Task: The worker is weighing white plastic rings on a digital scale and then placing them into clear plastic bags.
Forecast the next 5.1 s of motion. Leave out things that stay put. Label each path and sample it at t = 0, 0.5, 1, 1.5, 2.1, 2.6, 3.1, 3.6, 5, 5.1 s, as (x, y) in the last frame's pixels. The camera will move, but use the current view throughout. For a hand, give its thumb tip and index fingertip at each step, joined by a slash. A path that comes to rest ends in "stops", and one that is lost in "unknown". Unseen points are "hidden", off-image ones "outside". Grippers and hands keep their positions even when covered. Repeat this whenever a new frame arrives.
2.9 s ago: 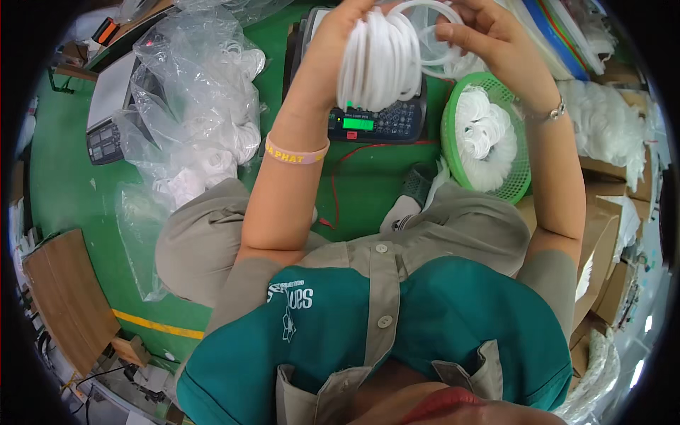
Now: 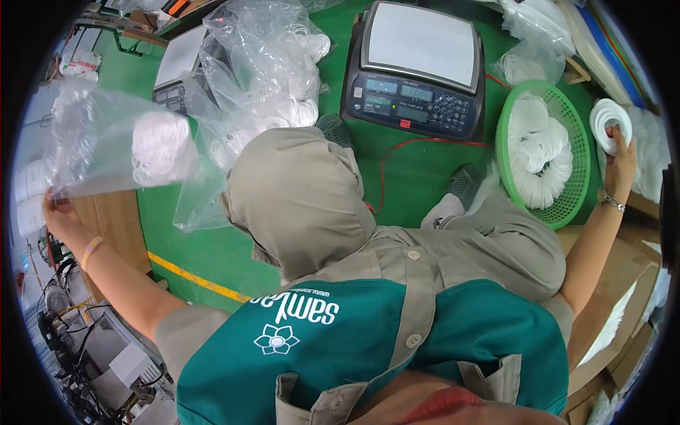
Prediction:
clear plastic bag of white rings: (133, 143) (180, 89) (284, 18) (290, 27) (301, 24) stops
clear plastic bag: hidden hidden hidden hidden hidden hidden (507, 232) (514, 236) (526, 146) (503, 128)
small stack of white rings: (611, 124) (597, 134) (589, 134) (583, 136) (582, 152) (547, 156) (547, 156) (547, 156) hidden hidden
right hand: (618, 130)/(618, 124) (601, 138)/(600, 133) (595, 138)/(594, 133) (589, 142)/(589, 136) (588, 161)/(588, 155) (565, 170)/(572, 172) (501, 244)/(513, 234) (495, 258)/(504, 247) (555, 148)/(565, 129) (512, 181)/(511, 170)

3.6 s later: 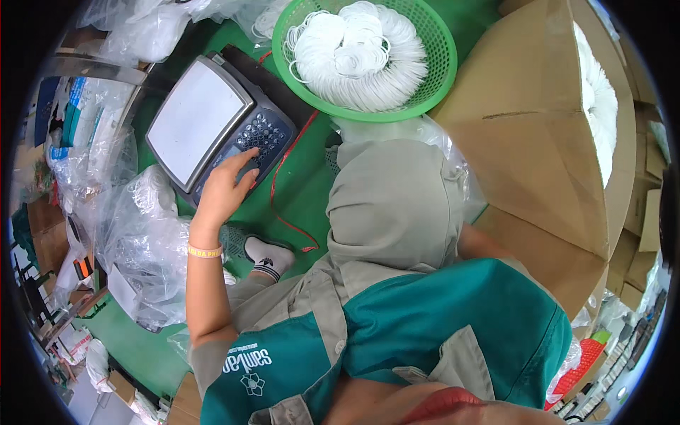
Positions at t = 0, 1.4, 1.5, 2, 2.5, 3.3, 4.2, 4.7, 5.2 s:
clear plastic bag: (425, 138) (247, 170) (241, 159) (234, 234) (227, 196) (270, 128) (254, 134) (261, 119) (239, 153)
large handful of white rings: hidden hidden (353, 45) (353, 45) (349, 49) outside hidden hidden hidden
bundle of white rings: hidden hidden hidden hidden hidden hidden (358, 27) (363, 46) (250, 93)
left hand: (255, 171)/(256, 149) (176, 111)/(196, 140) (138, 131)/(155, 147) (206, 211)/(205, 201) (180, 189)/(184, 167) (234, 126)/(232, 75) (194, 193)/(188, 131) (198, 166)/(199, 117) (194, 127)/(184, 79)
right hand: (429, 175)/(427, 157) (260, 124)/(240, 95) (309, 166)/(300, 156) (362, 64)/(372, 27) (365, 71)/(364, 45) (376, 31)/(355, 9) (374, 44)/(361, 6) (364, 53)/(369, 40) (283, 82)/(253, 73)

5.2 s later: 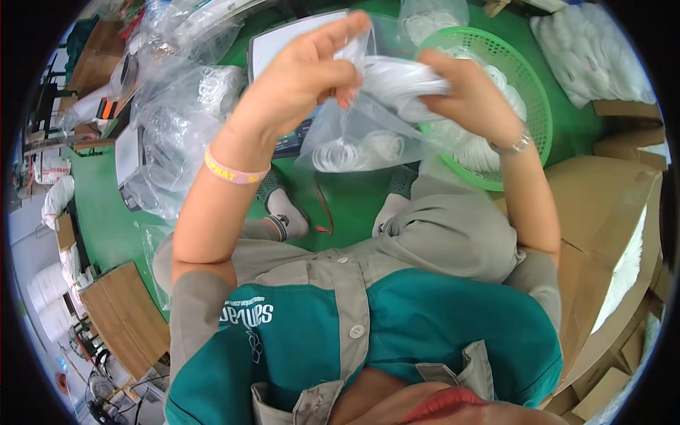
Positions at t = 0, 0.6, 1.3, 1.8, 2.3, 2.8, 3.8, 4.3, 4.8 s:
clear plastic bag: (361, 122) (295, 28) (288, 45) (279, 32) stops
small bunch of white rings: hidden hidden hidden hidden (512, 108) (502, 97) hidden hidden hidden
single white ring: hidden hidden hidden hidden hidden hidden (250, 172) (311, 180) (307, 185)
left hand: (361, 74)/(370, 28) outside (146, 22)/(132, 14) (134, 75)/(116, 67) (104, 81)/(99, 61) (121, 60)/(118, 29) (100, 114)/(103, 84) (306, 177)/(305, 172) (303, 178)/(303, 175)
right hand: (432, 97)/(416, 71) outside unknown

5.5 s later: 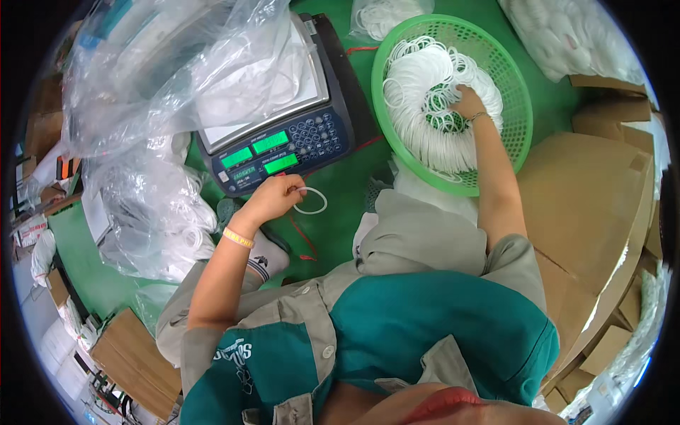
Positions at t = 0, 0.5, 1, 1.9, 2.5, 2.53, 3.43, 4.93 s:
single white ring: (309, 201) (333, 185) hidden hidden hidden hidden hidden hidden
small handful of white rings: (448, 101) (451, 104) (229, 4) hidden hidden hidden hidden hidden
few loose white rings: hidden hidden hidden hidden (441, 102) (442, 103) (487, 63) (485, 44)
left hand: (299, 196)/(301, 193) (301, 176)/(315, 168) (76, 114)/(75, 80) (56, 225)/(54, 193) (67, 190)/(70, 150) (68, 188)/(71, 148) (56, 256)/(51, 226) unknown
right hand: (453, 108)/(455, 91) (457, 109)/(459, 95) outside (446, 73)/(449, 72) (442, 118)/(446, 99) (444, 117)/(444, 102) (491, 66)/(479, 61) (481, 31)/(482, 28)

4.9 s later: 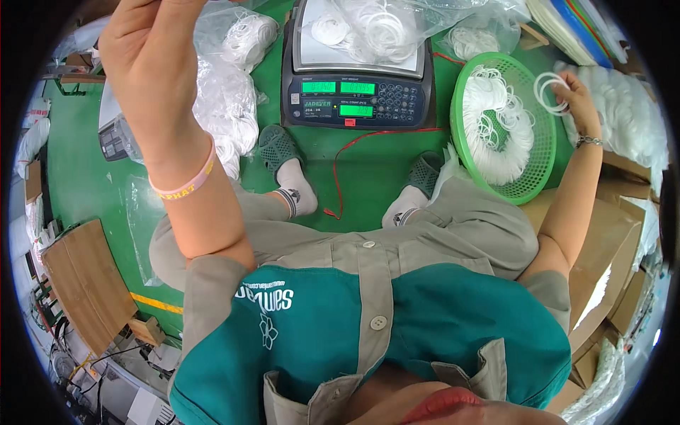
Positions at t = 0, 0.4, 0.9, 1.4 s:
clear plastic bag: (377, 27) (377, 27) (380, 20) outside
few loose white rings: (551, 91) (538, 109) (543, 128) (537, 131)
right hand: (552, 83)/(553, 81) (543, 105)/(547, 110) (541, 115)/(543, 122) (539, 122)/(540, 128)

